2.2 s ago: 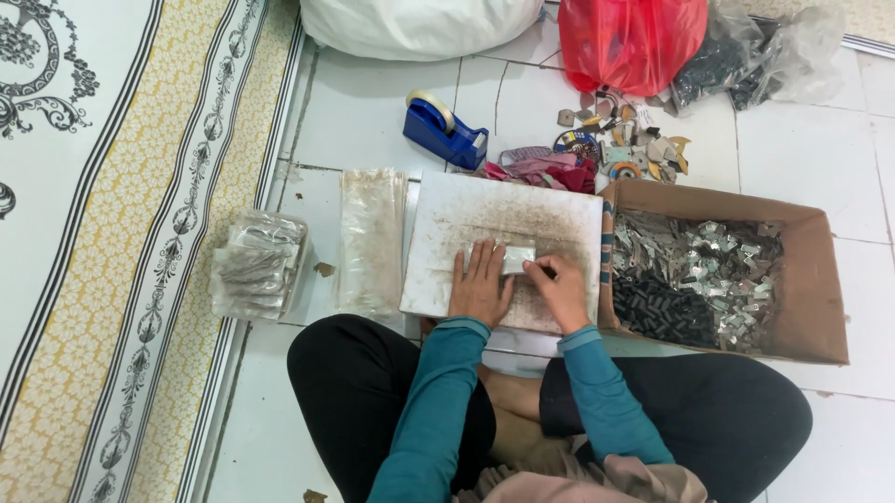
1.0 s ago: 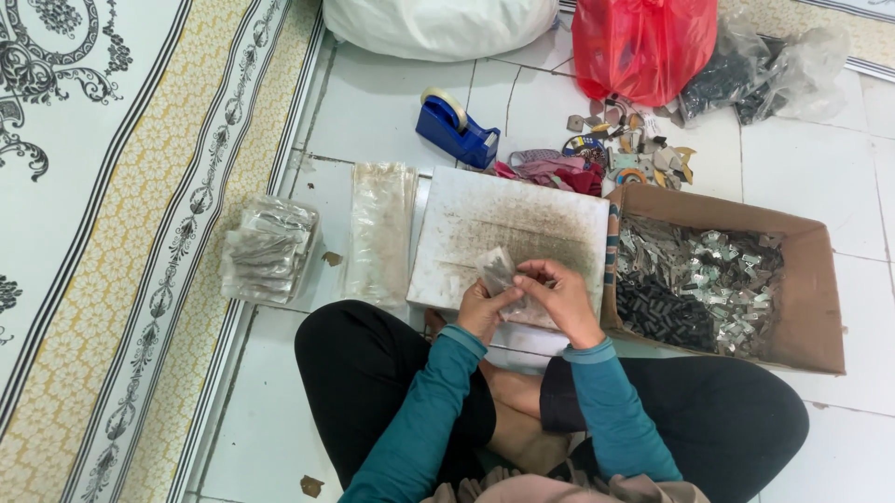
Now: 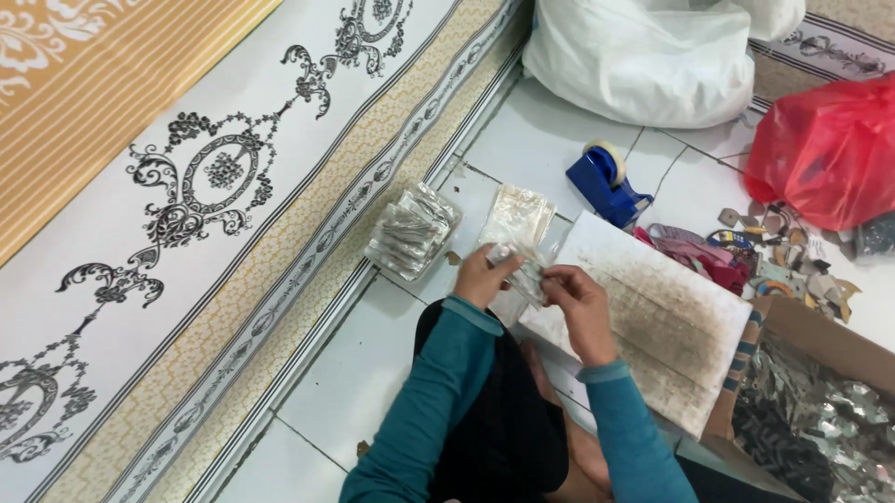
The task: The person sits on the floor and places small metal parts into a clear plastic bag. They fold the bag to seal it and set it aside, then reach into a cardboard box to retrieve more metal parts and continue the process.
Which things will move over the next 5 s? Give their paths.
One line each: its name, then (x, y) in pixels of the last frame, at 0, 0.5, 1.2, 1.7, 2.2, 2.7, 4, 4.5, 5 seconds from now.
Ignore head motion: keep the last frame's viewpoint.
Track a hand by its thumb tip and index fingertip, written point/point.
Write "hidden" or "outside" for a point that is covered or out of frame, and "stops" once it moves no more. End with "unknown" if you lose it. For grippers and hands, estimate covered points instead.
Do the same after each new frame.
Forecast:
small clear plastic bag of metal parts: (523, 272) (437, 210) (436, 200) (460, 209) stops
left hand: (526, 258)/(513, 253) (431, 201)/(414, 192) (420, 210)/(415, 196) (520, 215)/(518, 203) (688, 333)/(708, 323) (727, 341)/(735, 304) (741, 344)/(742, 314) (738, 348)/(741, 314) (745, 348)/(747, 317)
right hand: (545, 282)/(544, 270) (456, 229)/(448, 209) (460, 244)/(442, 223) (562, 252)/(552, 235) (753, 313)/(754, 299) (734, 351)/(751, 320) (770, 346)/(788, 334) (742, 333)/(746, 310) (750, 340)/(751, 336)

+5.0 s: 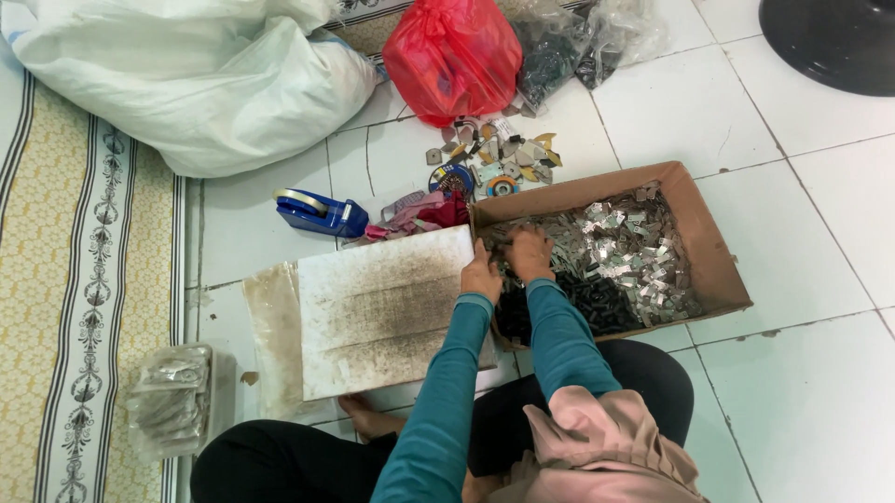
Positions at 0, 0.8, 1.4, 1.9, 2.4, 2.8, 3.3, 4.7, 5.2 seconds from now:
flat elongated silver metal part: hidden (527, 238) (455, 249) (393, 291) (406, 287) (392, 295) stops
flat elongated silver metal part: hidden hidden hidden hidden hidden hidden (504, 252) (410, 296) (410, 296)
left hand: (489, 268)/(477, 241) (495, 253)/(484, 238) (451, 256)/(453, 256) (391, 303)/(388, 306) (411, 287)/(409, 278) (516, 265)/(516, 249) (499, 264)/(491, 245) (461, 253)/(471, 240) (514, 271)/(521, 259)
right hand: (509, 246)/(509, 241) (514, 228)/(525, 221) (456, 236)/(456, 225) (393, 273)/(396, 271) (474, 222)/(475, 215) (529, 260)/(528, 250) (511, 245)/(514, 243) (486, 219)/(484, 211) (568, 259)/(574, 244)

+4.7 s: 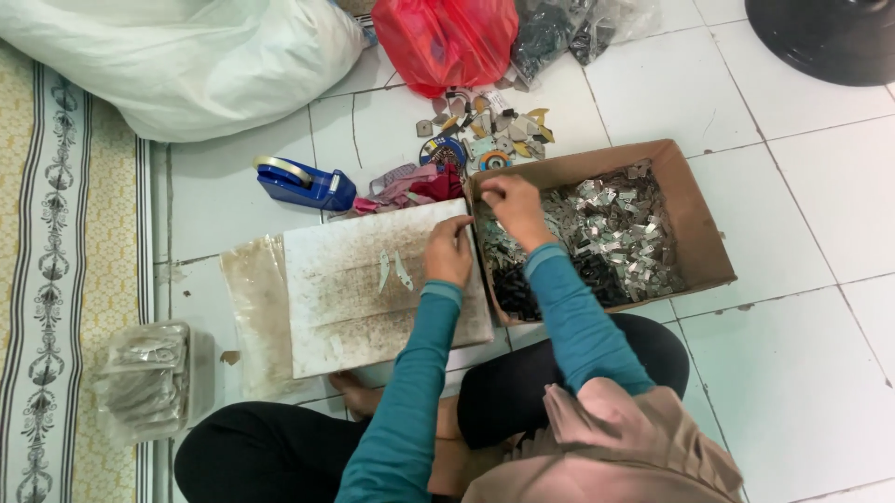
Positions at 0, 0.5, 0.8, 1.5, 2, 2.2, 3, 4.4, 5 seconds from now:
left hand: (459, 229)/(470, 216) (508, 249)/(515, 238) (506, 259)/(509, 245) (498, 245)/(495, 221) (499, 248)/(491, 215) (500, 245)/(486, 211) (416, 283)/(411, 286) (489, 241)/(479, 215) (488, 240)/(472, 211)
right hand: (483, 195)/(482, 187) (560, 239)/(565, 224) (535, 232)/(539, 238) (536, 226)/(529, 226) (523, 227)/(519, 221) (527, 221)/(522, 216) (411, 253)/(406, 248) (532, 230)/(534, 224) (502, 237)/(508, 233)

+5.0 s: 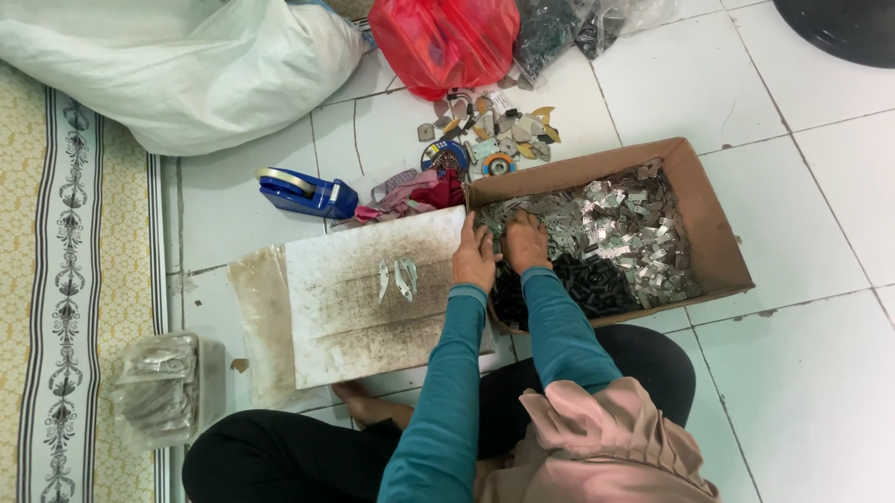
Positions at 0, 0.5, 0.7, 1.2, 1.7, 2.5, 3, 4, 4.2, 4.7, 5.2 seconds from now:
flat elongated silver metal part: hidden (497, 209) (458, 239) (422, 272) stops
flat elongated silver metal part: hidden hidden hidden hidden hidden hidden (513, 203) (427, 279) (428, 279) (431, 273) (431, 273)
left hand: (486, 243)/(470, 214) (478, 242)/(473, 223) (447, 259)/(445, 246) (423, 302)/(421, 286) (475, 265)/(474, 252) (505, 266)/(508, 253) (504, 240)/(503, 216) (429, 292)/(428, 284) (432, 294)/(428, 285) (521, 247)/(531, 237) (506, 262)/(504, 248)
right hand: (505, 238)/(511, 233) (511, 205)/(508, 205) (473, 233)/(468, 232) (418, 262)/(418, 259) (492, 197)/(490, 191) (524, 244)/(518, 237) (514, 198)/(515, 198) (424, 263)/(434, 260) (425, 267)/(435, 257) (542, 188)/(550, 185) (514, 236)/(526, 204)

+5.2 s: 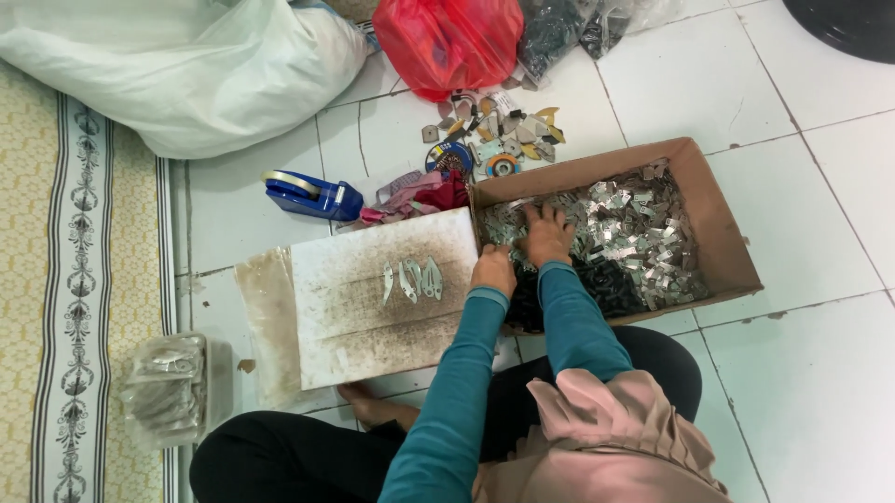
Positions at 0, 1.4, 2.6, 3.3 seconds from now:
flat elongated silver metal part: hidden hidden (503, 225) (452, 256)
left hand: (508, 264)/(506, 250) (504, 253)/(501, 242) (503, 240)/(504, 245) (455, 271)/(457, 275)
right hand: (516, 238)/(528, 206) (521, 242)/(515, 235) (512, 225)/(511, 221) (444, 246)/(442, 238)

